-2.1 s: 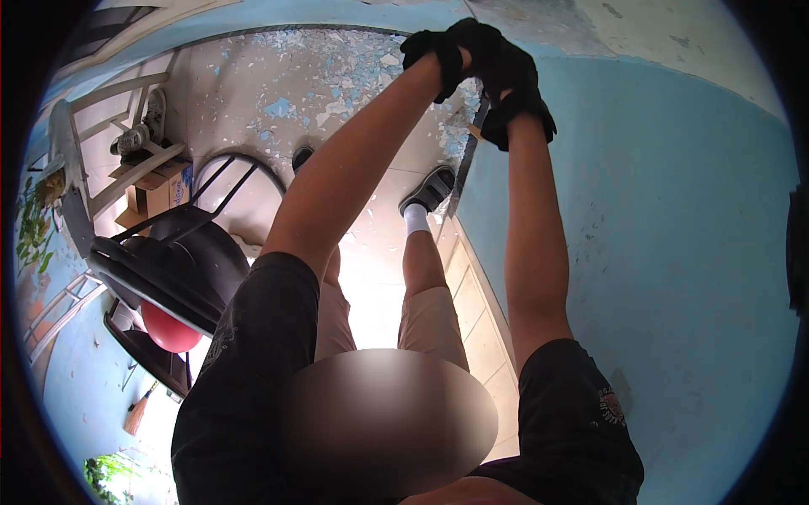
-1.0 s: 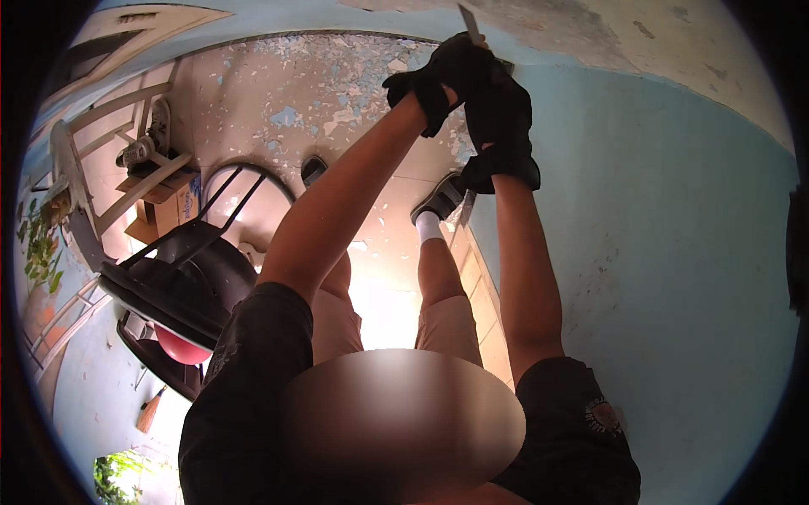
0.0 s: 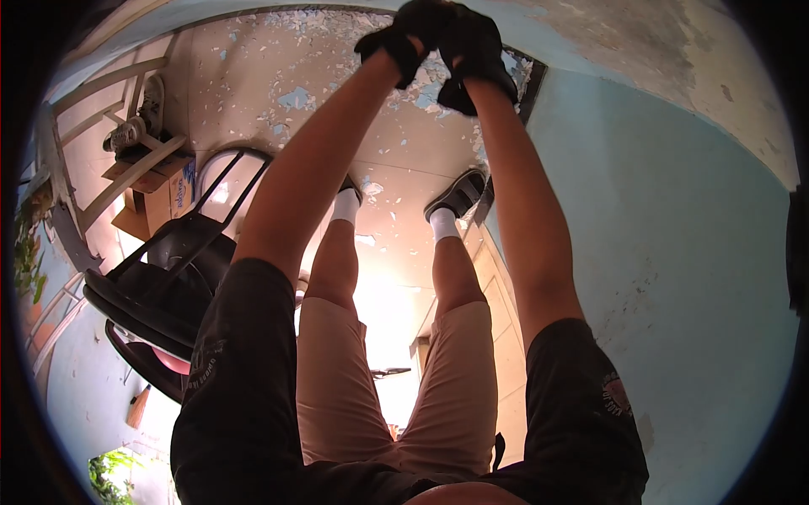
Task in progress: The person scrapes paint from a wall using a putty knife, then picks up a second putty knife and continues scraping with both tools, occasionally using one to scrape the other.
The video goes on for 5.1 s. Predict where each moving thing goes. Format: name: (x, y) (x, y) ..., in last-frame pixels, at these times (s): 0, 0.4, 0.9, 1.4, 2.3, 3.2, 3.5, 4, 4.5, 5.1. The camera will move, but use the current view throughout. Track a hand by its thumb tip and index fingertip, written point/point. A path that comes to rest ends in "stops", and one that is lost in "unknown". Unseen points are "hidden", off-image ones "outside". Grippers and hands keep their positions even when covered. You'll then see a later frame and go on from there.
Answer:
metal putty knife: hidden hidden hidden hidden (489, 45) (569, 50) (570, 41) (548, 34) hidden hidden
left hand: (442, 16)/(439, 13) (444, 19)/(442, 19) (431, 20)/(430, 19) (425, 20)/(421, 21) (500, 67)/(500, 69) (559, 60)/(564, 58) (562, 62)/(563, 60) (553, 64)/(547, 56) (565, 68)/(562, 66) (566, 73)/(560, 67)
right hand: (440, 13)/(440, 12) (431, 11)/(431, 10) (426, 16)/(424, 7) (405, 16)/(407, 11) (490, 73)/(489, 68) (572, 75)/(564, 68) (581, 77)/(576, 73) (553, 74)/(557, 72) (585, 85)/(575, 77) (579, 80)/(570, 76)

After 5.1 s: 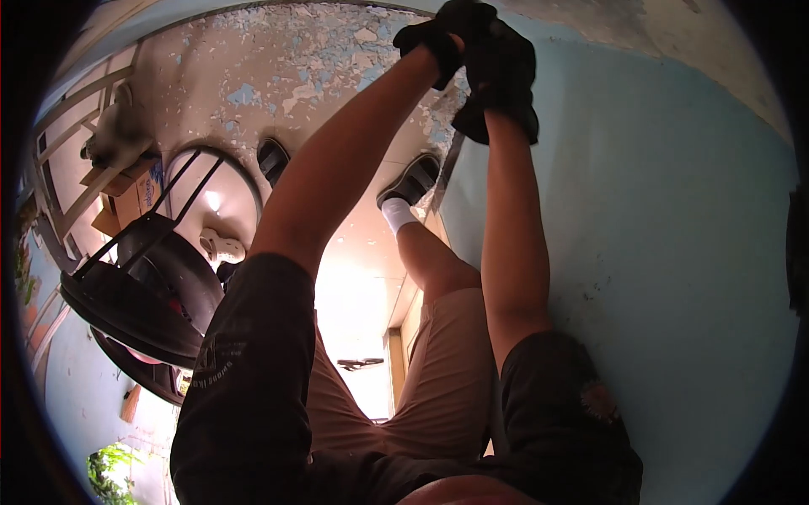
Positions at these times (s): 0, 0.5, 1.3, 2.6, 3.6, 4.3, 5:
left hand: (492, 32)/(485, 26) (507, 36)/(498, 29) (535, 40)/(523, 41) (482, 29)/(471, 26) (463, 5)/(452, 10) (495, 28)/(486, 26) (497, 22)/(485, 19)
right hand: (484, 30)/(477, 28) (493, 36)/(491, 35) (524, 44)/(521, 46) (455, 36)/(474, 34) (463, 14)/(454, 17) (488, 36)/(480, 27) (456, 32)/(479, 27)

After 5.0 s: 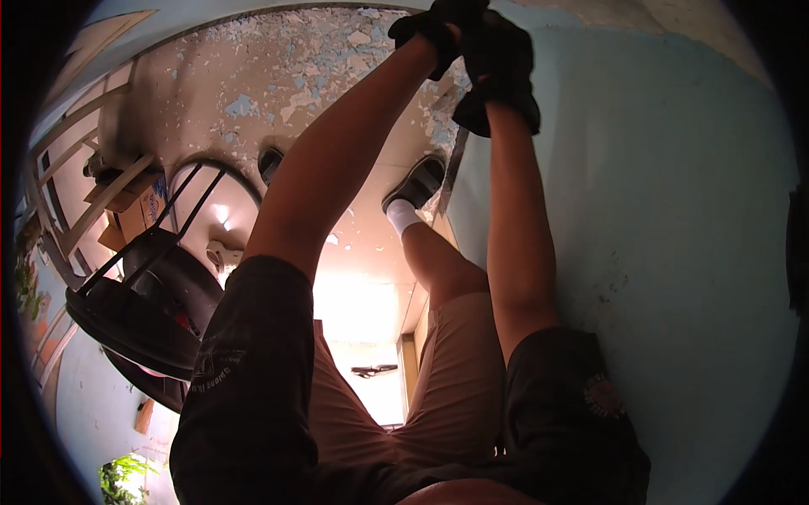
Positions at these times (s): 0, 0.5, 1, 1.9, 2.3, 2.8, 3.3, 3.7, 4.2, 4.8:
metal putty knife: hidden hidden hidden hidden hidden (480, 103) (425, 285) outside (464, 483) (506, 127)
left hand: (489, 13)/(477, 11) (475, 10)/(466, 14) (487, 19)/(475, 16) (484, 23)/(474, 13) (495, 24)/(483, 20) (453, 128)/(459, 134) (381, 337)/(389, 314) outside/(336, 464) outside/(286, 497) (181, 328)/(225, 282)
right hand: (445, 24)/(470, 18) (446, 24)/(459, 25) (447, 36)/(473, 33) (470, 29)/(476, 25) (451, 33)/(474, 31) (463, 127)/(461, 127) (405, 314)/(402, 301) outside/(430, 500) outside/(415, 449) (197, 483)/(223, 392)

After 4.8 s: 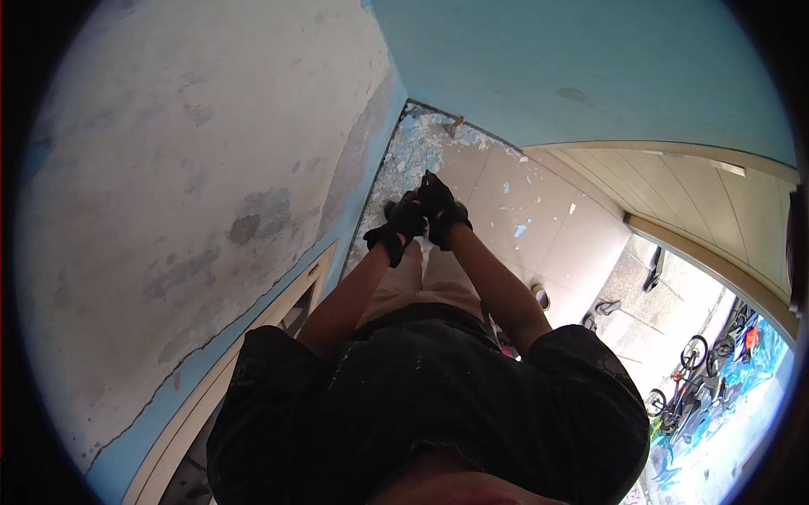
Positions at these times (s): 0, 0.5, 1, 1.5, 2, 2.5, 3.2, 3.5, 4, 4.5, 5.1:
metal putty knife: (422, 135) (405, 124) (393, 106) (396, 103) (394, 97) hidden hidden hidden hidden (397, 91) (395, 88)
left hand: (425, 200)/(428, 193) (398, 161)/(395, 158) (383, 126)/(395, 124) (394, 117)/(403, 115) (399, 115)/(405, 112) (400, 102)/(401, 100) (402, 100)/(403, 102) (403, 97)/(402, 99) (406, 100)/(399, 100) (409, 101)/(403, 101) (409, 108)/(402, 102)
right hand: (420, 182)/(418, 174) (399, 136)/(401, 128) (393, 109)/(389, 107) (397, 107)/(395, 103) (400, 109)/(394, 104) (392, 102)/(392, 97) (397, 104)/(399, 100) (401, 101)/(402, 97) (392, 98)/(394, 92) (397, 100)/(397, 94) (389, 97)/(392, 91)

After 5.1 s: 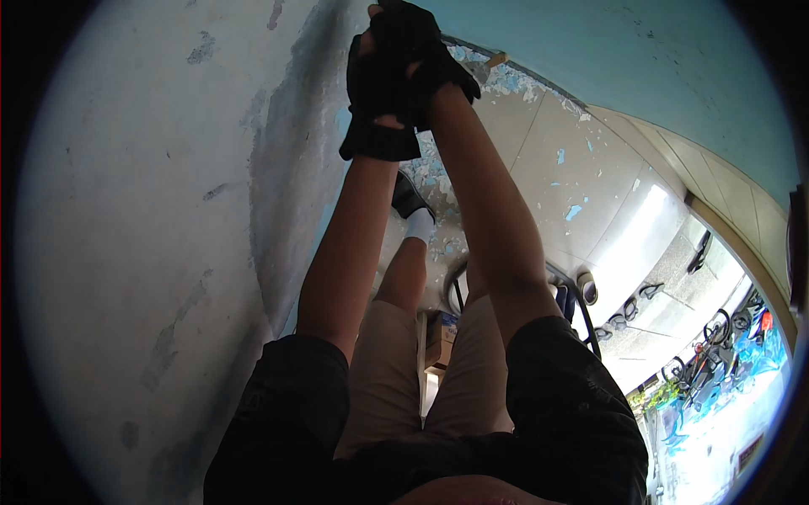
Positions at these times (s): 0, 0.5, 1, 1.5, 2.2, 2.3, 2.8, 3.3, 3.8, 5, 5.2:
metal putty knife: (377, 2) outside outside outside (386, 0) (371, 11) (373, 11) (399, 18) (363, 3) outside outside
left hand: (417, 44)/(398, 32) (363, 41)/(374, 28) (370, 41)/(384, 30) (376, 47)/(402, 39) (351, 60)/(378, 53) (351, 58)/(370, 57) (359, 68)/(369, 61) (366, 67)/(371, 62) (350, 65)/(368, 56) outside outside
right hand: (366, 24)/(371, 10) (371, 18)/outside (363, 15)/outside (399, 10)/outside (376, 27)/(379, 8) (367, 37)/(374, 18) (371, 28)/(373, 8) (396, 39)/(394, 23) (366, 44)/(363, 18) (369, 6)/outside outside

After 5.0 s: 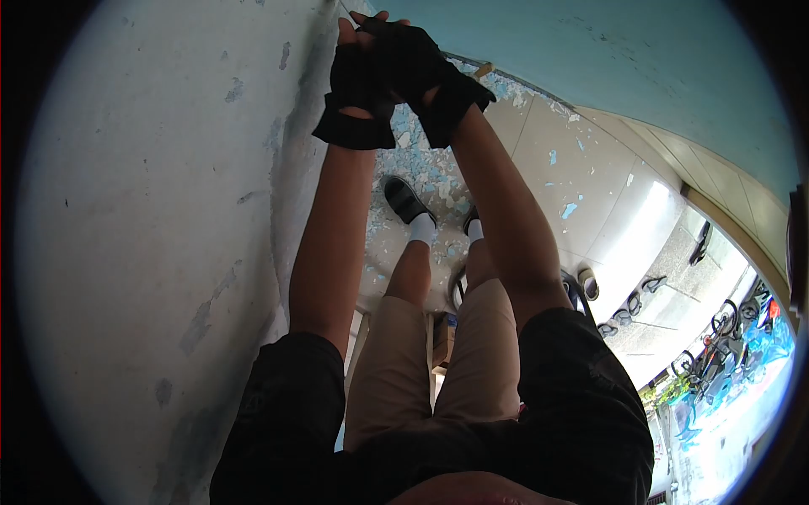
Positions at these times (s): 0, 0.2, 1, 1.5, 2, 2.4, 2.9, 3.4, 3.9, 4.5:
metal putty knife: (349, 11) (355, 6) outside outside (346, 26) (338, 8) outside hidden hidden hidden
left hand: (346, 23)/(376, 15) (349, 28)/(373, 16) (364, 12)/(387, 14) (347, 19)/(372, 14) (332, 34)/(364, 36) (328, 10)/(350, 17) outside/(356, 9) (348, 3)/(357, 10) (346, 19)/(353, 25) (337, 12)/(344, 11)
right hand: (358, 42)/(355, 18) (359, 34)/(352, 11) (343, 30)/(342, 17) (340, 12)/outside (364, 69)/(350, 55) (358, 44)/(355, 36) (360, 32)/(361, 36) (369, 33)/(366, 30) (359, 47)/(362, 39) (364, 37)/(366, 35)

